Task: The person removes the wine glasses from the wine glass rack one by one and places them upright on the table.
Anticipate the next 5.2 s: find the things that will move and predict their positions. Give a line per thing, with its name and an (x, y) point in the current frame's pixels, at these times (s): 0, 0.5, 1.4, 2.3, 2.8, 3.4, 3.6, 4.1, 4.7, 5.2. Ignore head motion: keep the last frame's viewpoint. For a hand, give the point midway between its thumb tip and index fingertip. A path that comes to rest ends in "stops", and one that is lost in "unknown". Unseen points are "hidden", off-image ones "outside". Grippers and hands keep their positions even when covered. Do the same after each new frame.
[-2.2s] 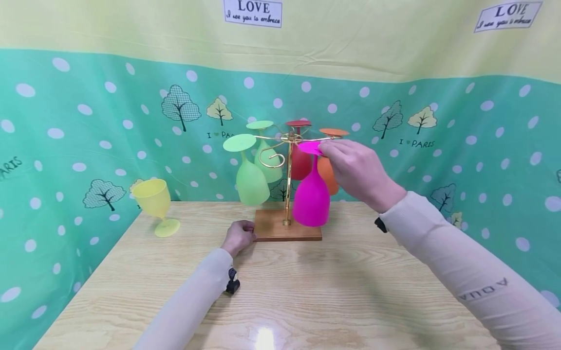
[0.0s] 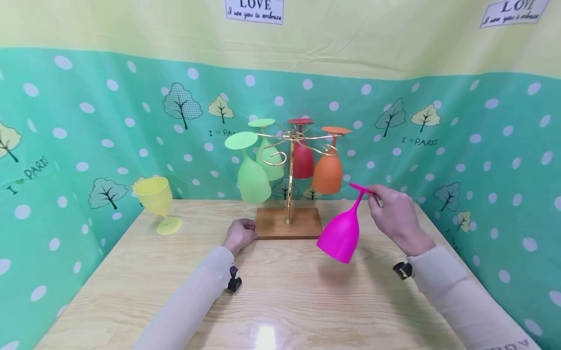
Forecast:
magenta plastic wine glass: (343, 231) (328, 238) (301, 247) (282, 246) (269, 245) (240, 231) (227, 223) (198, 200) (191, 202) (192, 203)
left hand: (252, 231) (250, 231) (270, 253) (263, 259) (249, 257) (222, 239) (211, 229) (188, 199) (181, 197) (184, 197)
right hand: (366, 193) (355, 208) (332, 226) (315, 237) (318, 233) stops

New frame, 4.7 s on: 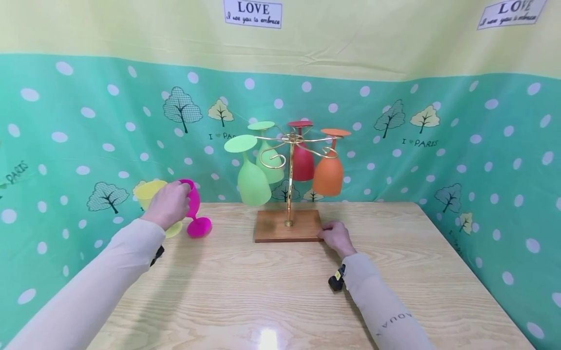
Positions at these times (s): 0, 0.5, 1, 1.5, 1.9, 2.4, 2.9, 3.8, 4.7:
left hand: (182, 200) (184, 200) (185, 200) (193, 197) (215, 209) (238, 226) (251, 234) stops
right hand: (318, 232) (318, 232) (319, 232) (318, 232) (318, 232) (318, 232) (318, 232) (318, 232) (350, 181)

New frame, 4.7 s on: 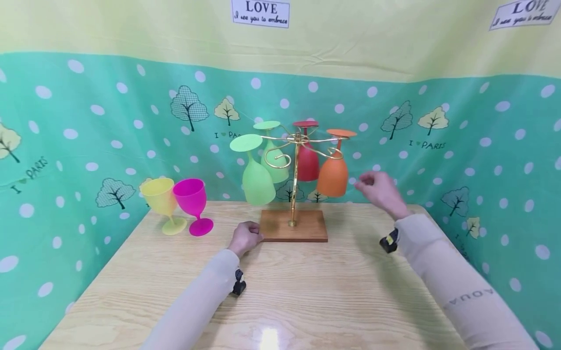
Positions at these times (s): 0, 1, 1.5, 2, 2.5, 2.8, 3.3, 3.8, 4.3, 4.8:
orange plastic wine glass: (334, 170) (334, 170) (337, 173) (332, 169) (325, 164) (327, 163) (334, 161) (352, 166) (364, 194) (350, 216)
right hand: (355, 182) (345, 138) (353, 138) (342, 129) (331, 124) (335, 126) (348, 126) (367, 127) (375, 155) (371, 182)

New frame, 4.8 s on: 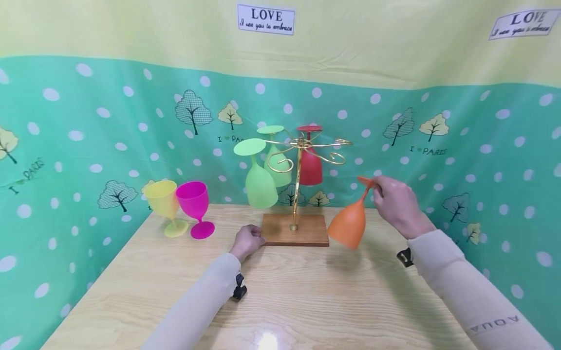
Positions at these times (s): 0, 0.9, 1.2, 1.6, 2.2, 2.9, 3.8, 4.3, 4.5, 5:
orange plastic wine glass: (352, 220) (322, 241) (315, 241) (309, 242) (299, 242) (280, 239) (233, 231) (209, 218) (202, 216) (193, 219)
left hand: (259, 237) (272, 250) (285, 254) (289, 257) (285, 259) (262, 255) (215, 245) (193, 228) (188, 226) (176, 227)
right hand: (373, 186) (353, 217) (347, 220) (341, 224) (331, 229) (322, 229) (328, 233) (325, 234) stops

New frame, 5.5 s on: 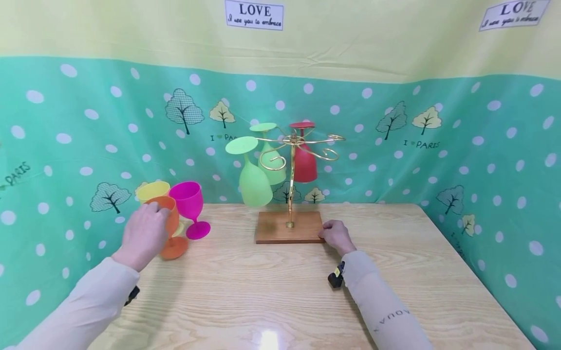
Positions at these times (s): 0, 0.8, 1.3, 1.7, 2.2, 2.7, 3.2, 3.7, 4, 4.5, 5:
left hand: (159, 224) (155, 221) (155, 221) (166, 210) (211, 168) (232, 152) (234, 150) (232, 144) (235, 139) (241, 140) (246, 144)

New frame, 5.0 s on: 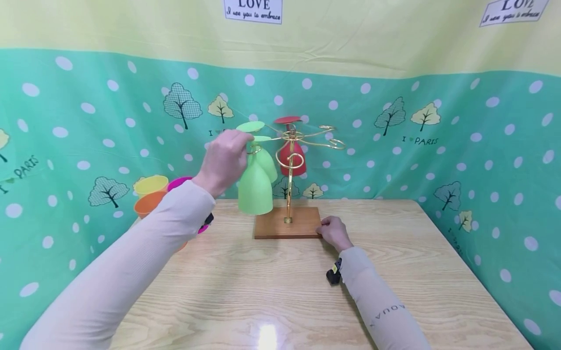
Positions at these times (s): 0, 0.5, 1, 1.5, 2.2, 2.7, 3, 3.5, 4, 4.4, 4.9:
light green plastic wine glass: (255, 183) (263, 188) (269, 198) (248, 209) (243, 228) (255, 238) (261, 239) (266, 237) (272, 236) (282, 227) (302, 215)
left hand: (244, 140) (255, 143) (262, 151) (244, 163) (218, 188) (220, 205) (221, 214) (229, 226) (238, 232) (251, 237) (258, 235)
right hand: (317, 227) (317, 227) (317, 227) (317, 227) (317, 228) (312, 227) (298, 235) (280, 258) (278, 257) (288, 247) (310, 234)

